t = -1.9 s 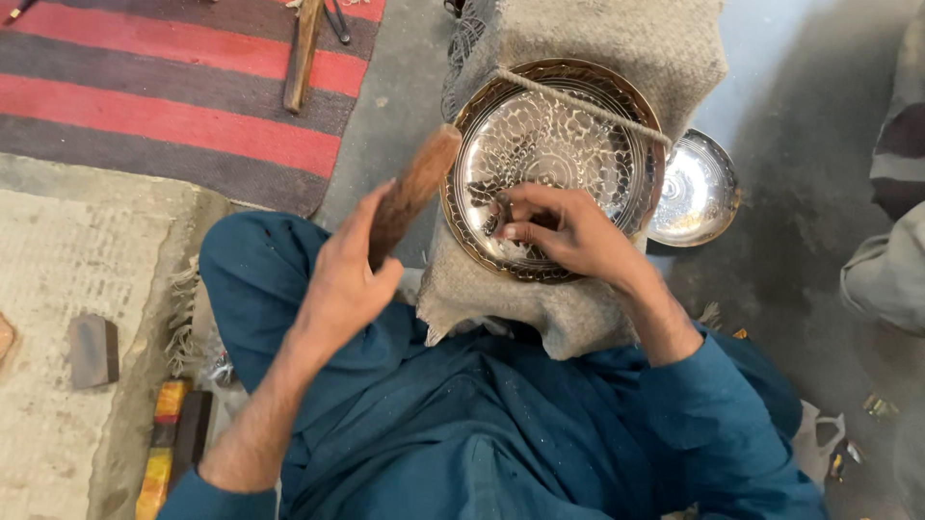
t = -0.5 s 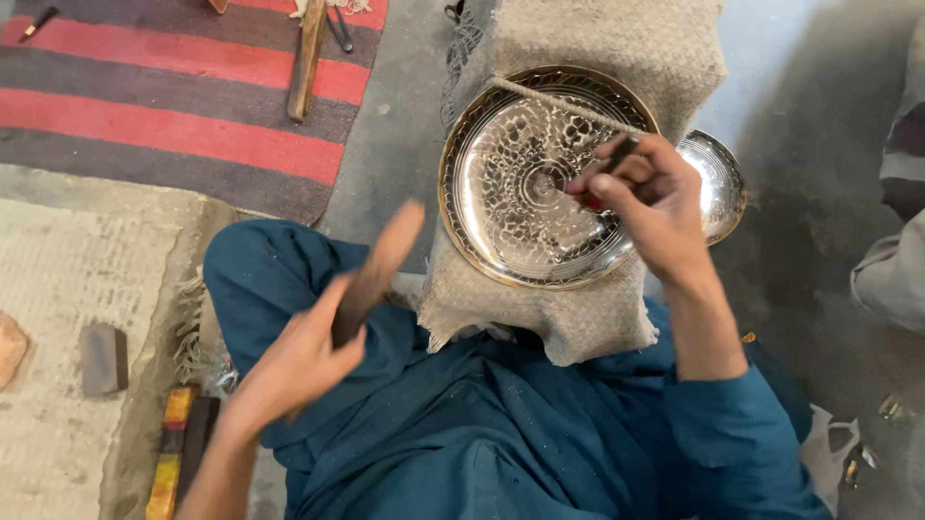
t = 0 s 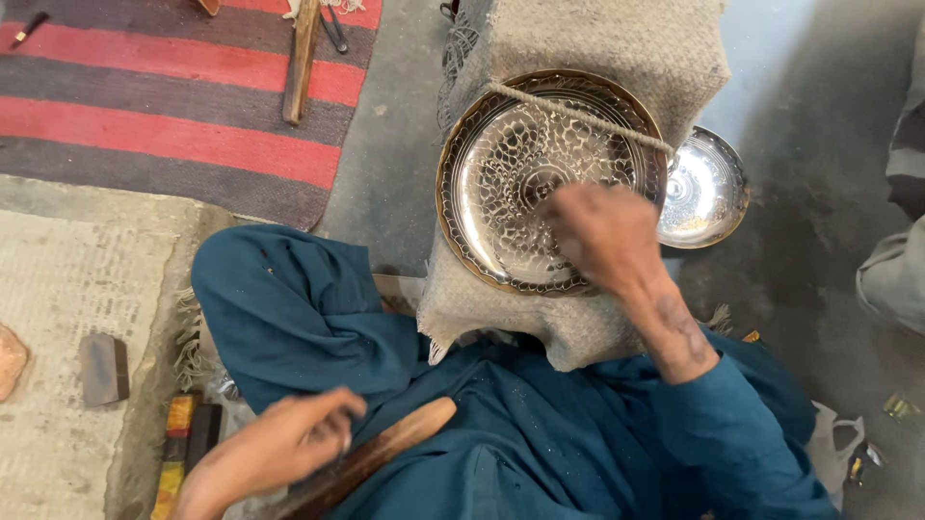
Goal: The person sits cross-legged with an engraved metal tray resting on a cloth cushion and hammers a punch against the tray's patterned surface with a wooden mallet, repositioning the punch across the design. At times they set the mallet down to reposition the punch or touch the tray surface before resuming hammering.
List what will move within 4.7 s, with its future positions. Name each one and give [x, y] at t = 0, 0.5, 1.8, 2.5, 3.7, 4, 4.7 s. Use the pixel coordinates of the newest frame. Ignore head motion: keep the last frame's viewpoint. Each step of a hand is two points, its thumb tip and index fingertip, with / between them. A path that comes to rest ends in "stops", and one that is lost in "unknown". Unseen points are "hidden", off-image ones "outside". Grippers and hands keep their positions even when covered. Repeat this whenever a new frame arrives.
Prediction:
wooden mallet stick: [361, 462] [361, 462] [381, 419] [341, 356] [369, 246] [377, 233] [375, 235]
metal punch with red band: [558, 228] [581, 225] [675, 202] [516, 223] [506, 224] [507, 224] [509, 231]
left hand: [344, 437]/[362, 405] [429, 265]/[424, 231] [382, 403]/[375, 382] [356, 385]/[368, 346] [379, 262]/[406, 188] [382, 258]/[406, 178] [377, 241]/[410, 177]
right hand: [546, 220]/[543, 208] [555, 219]/[562, 214] [684, 209]/[678, 193] [514, 240]/[513, 209] [507, 243]/[507, 213] stops

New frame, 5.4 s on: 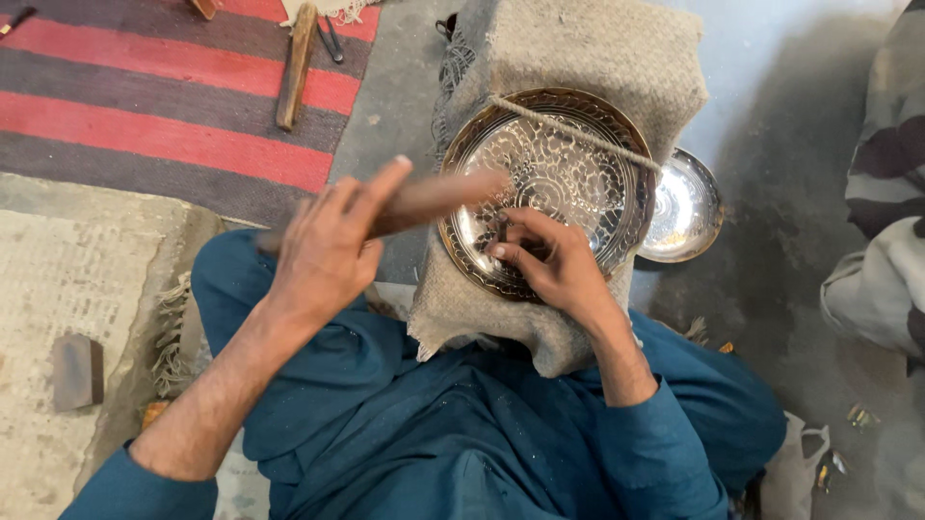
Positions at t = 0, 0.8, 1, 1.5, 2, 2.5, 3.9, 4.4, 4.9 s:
wooden mallet stick: [383, 214] [388, 201] [355, 240] [389, 286] [394, 268] [396, 252] [383, 237] [380, 225] [364, 251]
left hand: [376, 239]/[401, 166] [377, 238]/[391, 158] [352, 263]/[381, 197] [393, 321]/[385, 255] [388, 297]/[393, 222] [385, 286]/[399, 210] [378, 261]/[393, 192] [378, 270]/[386, 193] [364, 281]/[359, 215]
right hand: [499, 247]/[499, 216] [493, 250]/[494, 219] [500, 241]/[493, 214] [500, 258]/[495, 226] [499, 261]/[496, 225] [498, 261]/[495, 229] [498, 261]/[497, 232] [493, 260]/[493, 228] [501, 258]/[496, 237]

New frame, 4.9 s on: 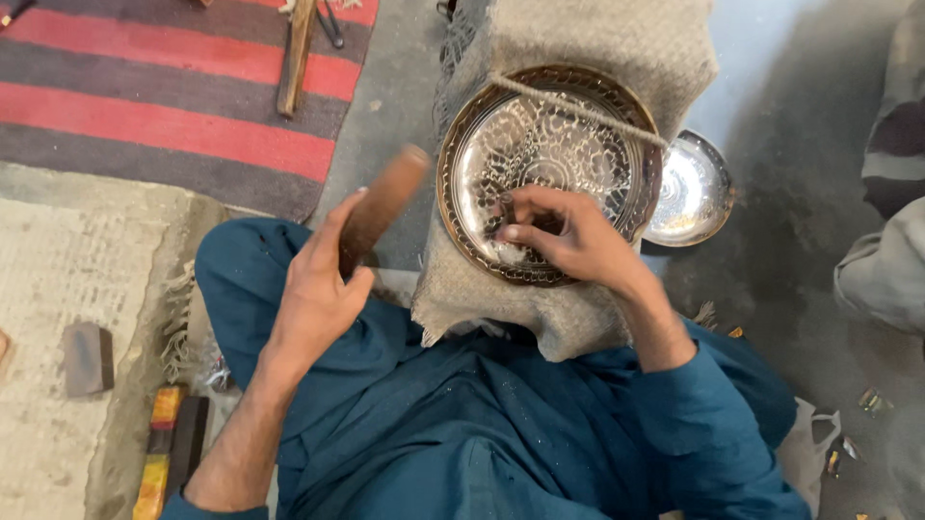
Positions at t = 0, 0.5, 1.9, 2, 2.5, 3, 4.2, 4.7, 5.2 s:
wooden mallet stick: [364, 231] [398, 266] [395, 248] [385, 238] [389, 247] [388, 245] [395, 255] [406, 246] [409, 251]
metal punch with red band: [506, 215] [505, 227] [508, 234] [505, 230] [505, 235] [503, 227] [512, 226] stops
left hand: [365, 263]/[358, 194] [399, 303]/[392, 236] [382, 263]/[401, 196] [386, 260]/[392, 190] [378, 261]/[396, 198] [380, 269]/[392, 197] [399, 287]/[389, 219] [403, 281]/[397, 208] [403, 277]/[407, 206]

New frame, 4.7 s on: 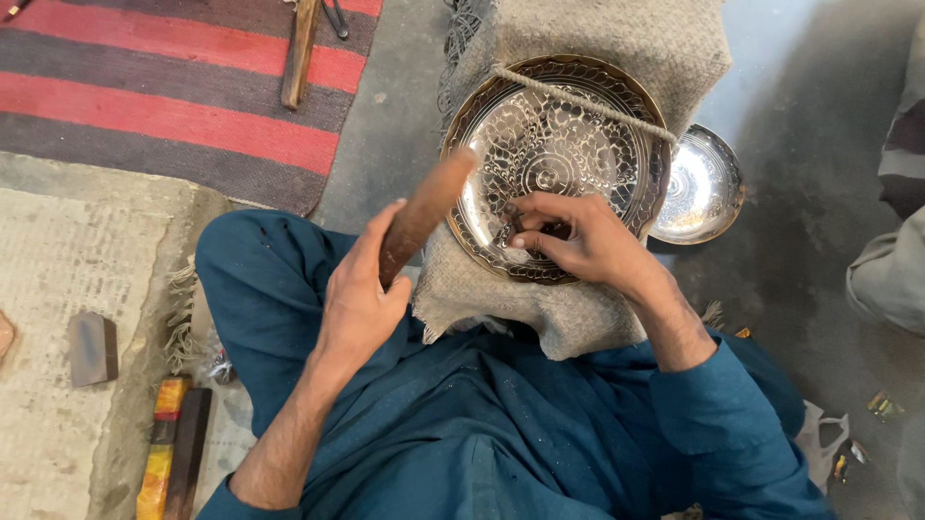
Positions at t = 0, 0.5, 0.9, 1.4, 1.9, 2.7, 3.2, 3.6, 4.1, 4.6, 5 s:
wooden mallet stick: [403, 240] [407, 244] [403, 246] [394, 232] [404, 249] [400, 253] [408, 294] [412, 295] [401, 290] [416, 272] [407, 239]
metal punch with red band: [515, 224] [516, 226] [516, 228] [517, 229] [519, 233] [519, 234] [503, 237] [507, 243] [511, 229] [527, 226] [528, 226]
left hand: [400, 275]/[394, 200] [401, 271]/[404, 198] [396, 271]/[404, 204] [399, 263]/[396, 194] [391, 266]/[405, 201] [391, 276]/[404, 205] [421, 329]/[395, 262] [410, 321]/[399, 251] [401, 321]/[395, 245] [417, 308]/[409, 232] [416, 282]/[397, 197]
right hand: [518, 242]/[510, 207] [520, 243]/[512, 212] [519, 246]/[512, 214] [522, 246]/[513, 217] [521, 249]/[515, 225] [527, 246]/[515, 220] [515, 251]/[494, 229] [517, 254]/[496, 236] [524, 247]/[511, 218] [533, 244]/[528, 210] [531, 247]/[528, 214]

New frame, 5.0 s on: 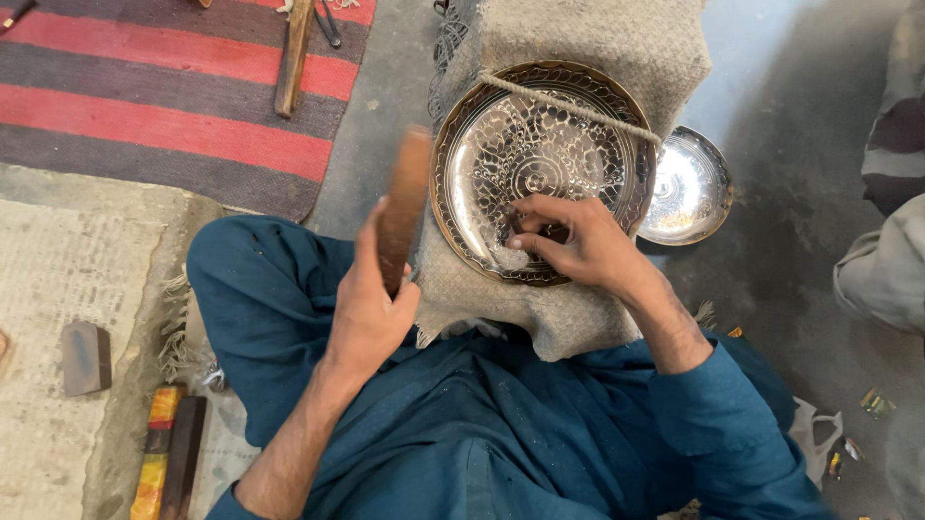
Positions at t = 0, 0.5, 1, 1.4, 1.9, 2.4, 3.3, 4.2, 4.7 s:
wooden mallet stick: [395, 238] [404, 251] [395, 237] [395, 238] [396, 245] [400, 257] [403, 298] [397, 299] [336, 421]
metal punch with red band: [513, 224] [515, 227] [514, 227] [512, 228] [512, 229] [510, 231] [495, 241] [499, 240] [658, 193]
left hand: [404, 281]/[384, 197] [398, 276]/[408, 200] [397, 267]/[393, 195] [394, 266]/[396, 197] [393, 272]/[411, 207] [399, 283]/[407, 209] [412, 332]/[387, 262] [392, 317]/[397, 248] [341, 438]/[352, 367]
right hand: [516, 245]/[513, 212] [516, 244]/[513, 215] [516, 244]/[512, 215] [518, 246]/[512, 217] [520, 249]/[509, 223] [521, 246]/[510, 222] [509, 255]/[488, 230] [518, 253]/[501, 229] [651, 202]/[649, 180]

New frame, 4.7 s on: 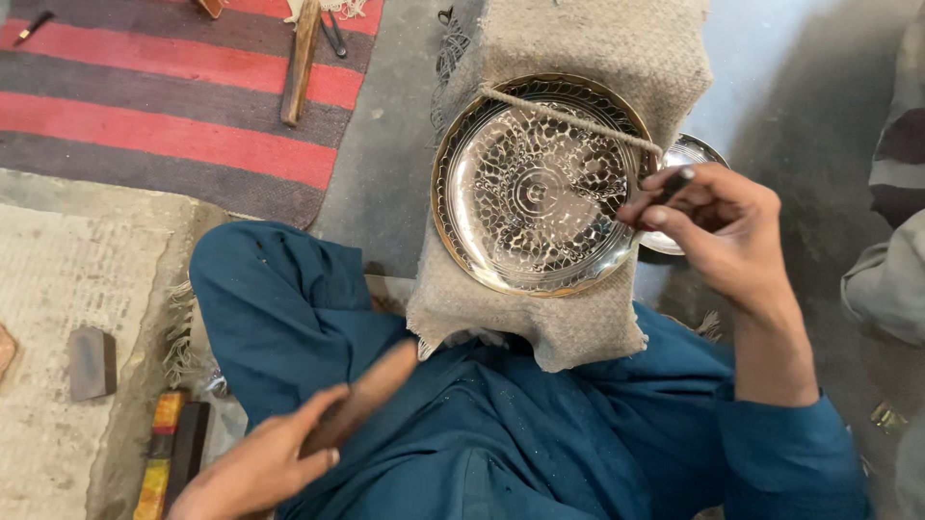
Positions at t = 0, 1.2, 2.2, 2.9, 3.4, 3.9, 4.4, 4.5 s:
wooden mallet stick: [332, 429] [370, 411] [338, 349] [340, 225] [343, 215] stops
metal punch with red band: [658, 201] [659, 174] [460, 197] stops
left hand: [338, 445]/[350, 373] [453, 140]/[456, 109] [359, 387]/[369, 349] [347, 264]/[336, 181] [340, 251]/[344, 174] [336, 238]/[349, 168] stops
right hand: [650, 210]/[649, 188] [643, 190]/[648, 159] [464, 215]/[458, 184] stops

